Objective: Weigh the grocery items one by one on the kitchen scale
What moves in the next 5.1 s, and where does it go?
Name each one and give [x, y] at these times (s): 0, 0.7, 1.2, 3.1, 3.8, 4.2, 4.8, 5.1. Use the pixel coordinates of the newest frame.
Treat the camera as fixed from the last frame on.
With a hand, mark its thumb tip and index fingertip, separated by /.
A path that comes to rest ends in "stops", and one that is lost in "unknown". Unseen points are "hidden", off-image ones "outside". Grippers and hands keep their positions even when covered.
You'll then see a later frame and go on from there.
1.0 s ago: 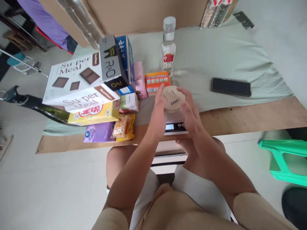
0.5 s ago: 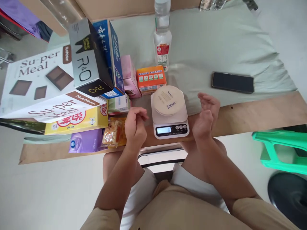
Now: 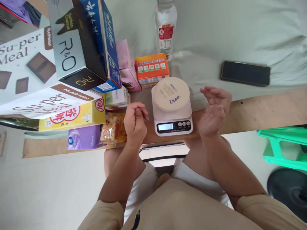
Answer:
cream Dove jar: [172, 96] [171, 98] [175, 100] [146, 51] stops
clear bottle with red label: [166, 27] [166, 27] [166, 27] hidden [184, 96] [184, 81] [185, 72] [185, 72]
left hand: [139, 105]/[145, 111] [148, 118]/[154, 96] [144, 118]/[151, 98] [141, 125]/[145, 114] [161, 134]/[149, 98] [158, 135]/[149, 95] [129, 116]/[139, 113] [140, 119]/[142, 125]
right hand: [219, 107]/[209, 92] [163, 113]/[181, 87] [163, 111]/[182, 87] unknown

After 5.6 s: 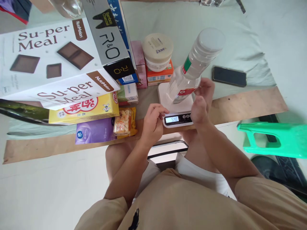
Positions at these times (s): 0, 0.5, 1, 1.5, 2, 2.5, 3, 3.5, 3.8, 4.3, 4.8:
cream Dove jar: [158, 51] [158, 51] [158, 51] [158, 51] [158, 51] [170, 61] [173, 95] [179, 95] [179, 95] [176, 95] [205, 62]
clear bottle with red label: [192, 70] [190, 74] [224, 49] [194, 32] [192, 30] stops
left hand: [165, 114]/[167, 117] [166, 111]/[167, 115] [159, 114]/[162, 117] [160, 112]/[162, 116] [161, 114]/[163, 118] [156, 108]/[157, 103] [166, 112]/[162, 92] [162, 113]/[156, 93] [148, 105]/[152, 100] [152, 118]/[155, 120] [154, 116]/[156, 118]
right hand: [196, 99]/[197, 81] [173, 102]/[188, 72] [195, 68]/[225, 44] [174, 53]/[190, 36] [157, 69]/[170, 35] [163, 78]/[177, 46] [164, 108]/[177, 82] [194, 101]/[196, 78] [205, 95]/[202, 75] [167, 109]/[180, 81] [190, 70]/[211, 53]

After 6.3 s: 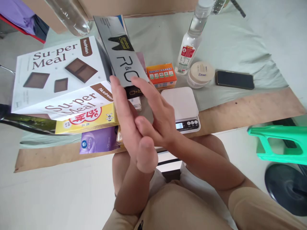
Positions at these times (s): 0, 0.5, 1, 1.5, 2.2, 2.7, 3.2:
silver and black R&O toothpaste box: [121, 57] [195, 78] [192, 105] [186, 108] [192, 105] [297, 110] [274, 103]
left hand: [146, 139]/[124, 80] [236, 180]/[210, 120] [211, 168]/[199, 126] [157, 132]/[156, 146] [196, 148]/[197, 125] [199, 146]/[206, 131] [200, 145]/[203, 135]
right hand: [132, 114]/[124, 74] [216, 138]/[223, 103] unknown

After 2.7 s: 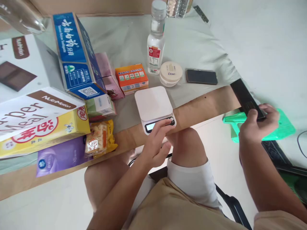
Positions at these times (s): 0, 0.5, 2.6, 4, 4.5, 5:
silver and black R&O toothpaste box: [247, 100] [233, 96] [226, 95] stops
blue toothpaste box: [77, 56] [77, 56] [152, 89] [156, 112] [154, 112] [233, 93]
left hand: [170, 145]/[176, 128] [170, 144]/[176, 133] [169, 158]/[144, 113] [137, 134]/[141, 144] [147, 142]/[153, 132] [144, 149]/[153, 141]
right hand: [246, 111]/[254, 109] [231, 106]/[240, 105] [174, 133]/[166, 120] [186, 138]/[182, 131] [154, 139]/[157, 123] [229, 117]/[246, 110]

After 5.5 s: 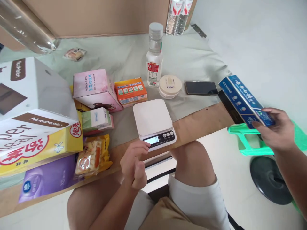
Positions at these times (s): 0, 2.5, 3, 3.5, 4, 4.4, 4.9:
blue toothpaste box: [246, 102] [238, 105] stops
white Su-per Meal box: [31, 102] [155, 114] [157, 114] [157, 114] [164, 118] [212, 124] [219, 118]
left hand: [140, 162]/[149, 156] [134, 195]/[135, 135] [124, 145]/[125, 153] [111, 148]/[133, 147] [150, 167]/[141, 128] [178, 180]/[177, 142] [175, 176]/[176, 144]
right hand: [243, 120]/[263, 113] [195, 141]/[187, 124] [200, 140]/[197, 126] [193, 137]/[191, 126] [195, 135]/[191, 118] [240, 134]/[243, 132] [234, 135]/[250, 130]

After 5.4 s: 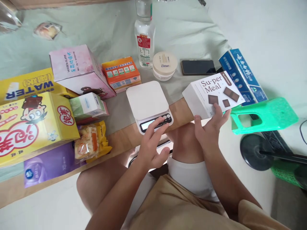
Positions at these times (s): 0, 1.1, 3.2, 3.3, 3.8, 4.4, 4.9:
yellow cream puff box: [36, 127] [36, 127] [36, 127] [36, 127] [36, 127] [149, 99] [214, 112]
left hand: [170, 151]/[171, 123] [160, 154]/[161, 123] [110, 127]/[119, 117] [112, 121]/[118, 124] [112, 118]/[118, 120] [133, 136]/[129, 106] [162, 158]/[161, 122]
right hand: [193, 119]/[211, 105] [196, 118]/[224, 97] [183, 110]/[181, 93] [184, 110]/[181, 95] [181, 111]/[178, 97] [176, 113]/[178, 91] [233, 115]/[233, 99]

